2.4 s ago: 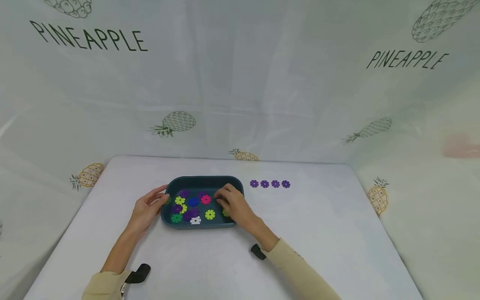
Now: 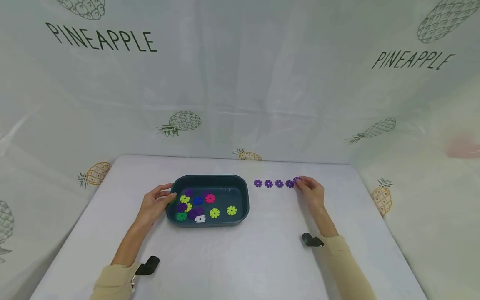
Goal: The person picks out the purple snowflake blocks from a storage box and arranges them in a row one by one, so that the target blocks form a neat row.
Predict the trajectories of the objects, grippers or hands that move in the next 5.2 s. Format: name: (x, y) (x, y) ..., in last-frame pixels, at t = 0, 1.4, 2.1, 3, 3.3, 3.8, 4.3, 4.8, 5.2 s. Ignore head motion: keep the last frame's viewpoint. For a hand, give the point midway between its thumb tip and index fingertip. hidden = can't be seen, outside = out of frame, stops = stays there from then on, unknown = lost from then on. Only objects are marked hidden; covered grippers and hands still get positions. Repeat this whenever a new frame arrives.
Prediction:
right hand: (302, 181) (305, 183) (281, 177) (234, 182) (223, 187) (208, 197) (200, 209) (198, 214) (202, 208)

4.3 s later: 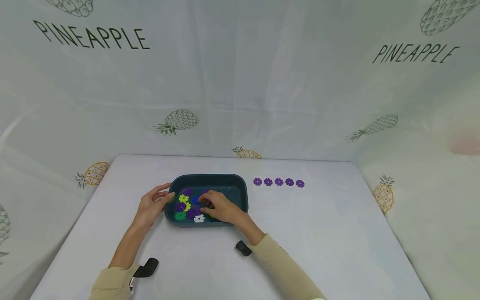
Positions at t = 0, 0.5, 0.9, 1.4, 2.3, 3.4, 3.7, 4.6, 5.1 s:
purple snowflake block: (198, 211) (198, 211) (201, 206) (208, 197) (234, 184) (287, 177) (298, 178) (310, 182) (310, 185)
right hand: (198, 209) (197, 213) (201, 208) (207, 200) (237, 184) (292, 178) (303, 178) (317, 182) (315, 181)

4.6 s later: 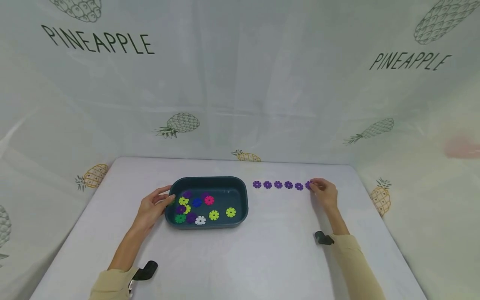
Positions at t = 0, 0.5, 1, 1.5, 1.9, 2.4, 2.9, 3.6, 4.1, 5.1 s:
purple snowflake block: (206, 196) (206, 196) (206, 196) (206, 196) (206, 196) (206, 196) (206, 196) (206, 196) (208, 197) (219, 189)
right hand: (315, 185) (313, 184) (296, 180) (270, 176) (248, 176) (226, 181) (209, 190) (202, 201) (202, 201) (218, 191)

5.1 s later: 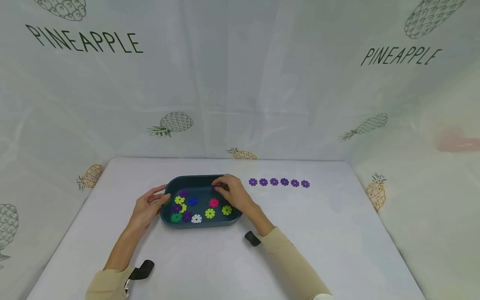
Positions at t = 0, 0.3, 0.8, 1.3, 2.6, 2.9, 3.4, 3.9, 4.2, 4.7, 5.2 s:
purple snowflake block: (215, 187) (224, 184) (241, 177) (259, 172) (301, 177) (309, 180) (315, 182) stops
right hand: (213, 189) (222, 186) (242, 177) (263, 171) (306, 177) (316, 180) (321, 182) (321, 182) (314, 180) (297, 177) (273, 177)

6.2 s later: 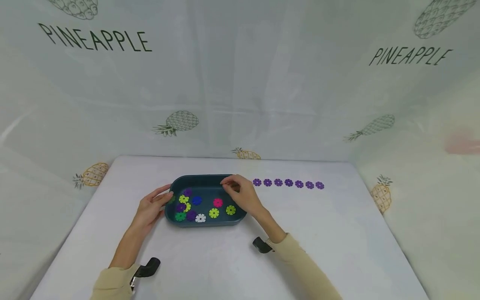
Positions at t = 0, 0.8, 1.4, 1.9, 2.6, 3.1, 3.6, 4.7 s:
purple snowflake block: (191, 216) (191, 216) (191, 214) (194, 205) (210, 189) (227, 182) (251, 176) (297, 175)
right hand: (223, 187) (191, 212) (190, 217) (193, 206) (210, 191) (228, 184) (254, 176) (303, 177)

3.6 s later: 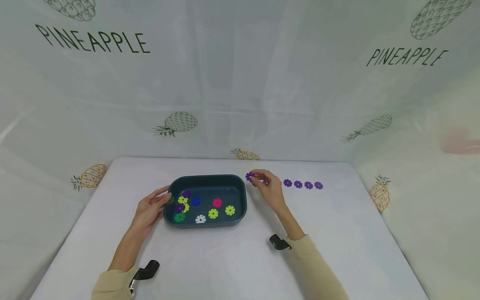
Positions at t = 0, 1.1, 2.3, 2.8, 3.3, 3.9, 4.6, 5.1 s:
purple snowflake block: (250, 177) (296, 175) (327, 182) (329, 185) stops
right hand: (253, 176) (302, 177) (334, 183) (336, 186) (333, 183) (313, 177) (282, 175) (254, 173)

